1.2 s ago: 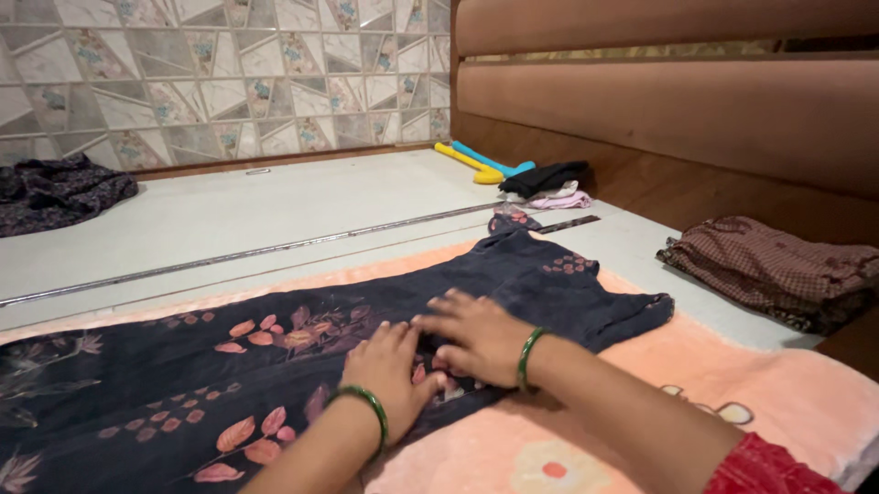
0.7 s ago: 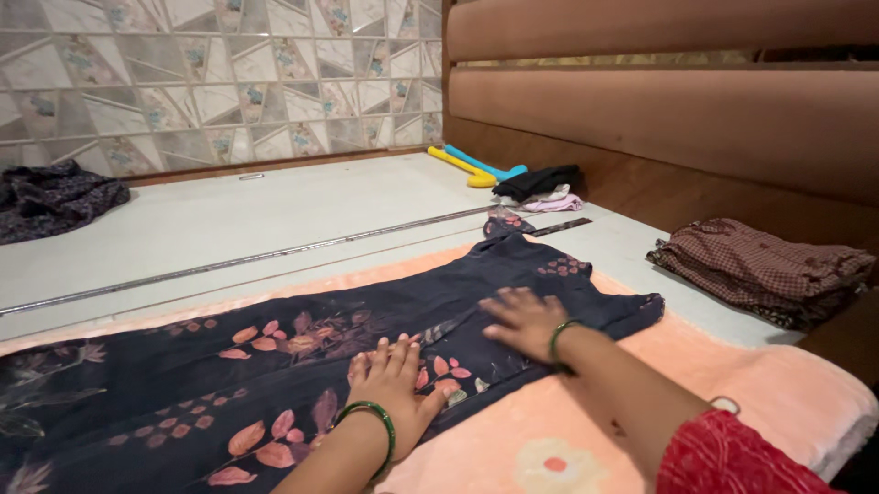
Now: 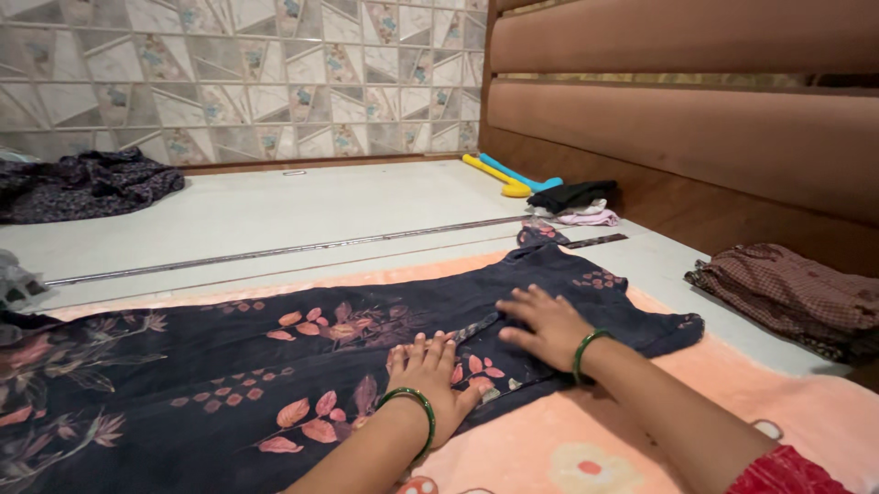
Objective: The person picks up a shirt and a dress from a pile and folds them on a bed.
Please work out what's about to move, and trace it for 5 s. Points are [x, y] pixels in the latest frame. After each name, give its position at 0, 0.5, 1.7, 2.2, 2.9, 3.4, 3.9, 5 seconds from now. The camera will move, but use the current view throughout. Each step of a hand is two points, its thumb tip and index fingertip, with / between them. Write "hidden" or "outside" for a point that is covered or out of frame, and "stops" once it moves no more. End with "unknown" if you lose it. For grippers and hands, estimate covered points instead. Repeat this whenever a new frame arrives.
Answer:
navy floral dress: [330, 364] [332, 365] [302, 363] [322, 362] [294, 383] [343, 394] [327, 404] [332, 417]
left hand: [488, 385]/[445, 334] [485, 390]/[444, 338] [337, 430]/[300, 366] [339, 436]/[304, 371] [333, 433]/[297, 415] [331, 419]/[353, 373] [306, 426]/[309, 401] outside
right hand: [509, 337]/[509, 304] [496, 353]/[500, 313] [436, 312]/[429, 295] [402, 306]/[402, 286] [430, 390]/[418, 360] [421, 413]/[405, 393] [424, 418]/[404, 406] [448, 411]/[434, 401]

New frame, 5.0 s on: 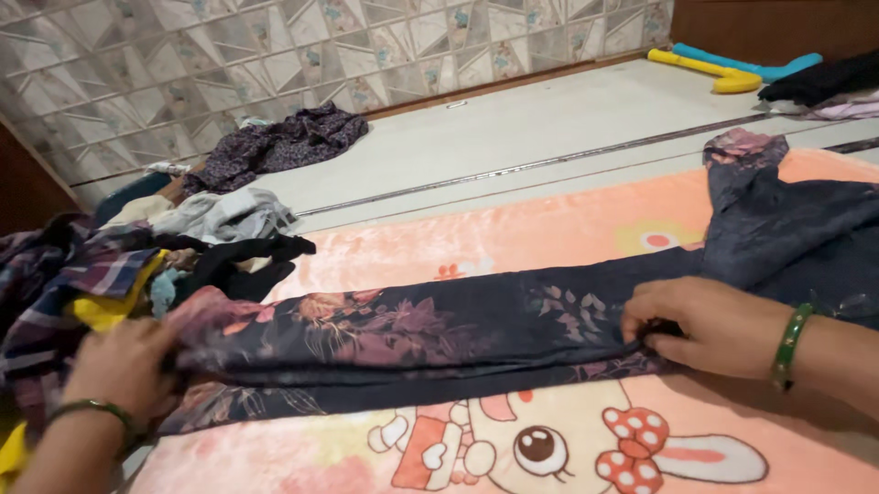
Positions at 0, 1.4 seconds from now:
left hand: [171, 376]/[172, 334] [247, 355]/[233, 319]
right hand: [649, 348]/[630, 335] [623, 364]/[588, 312]

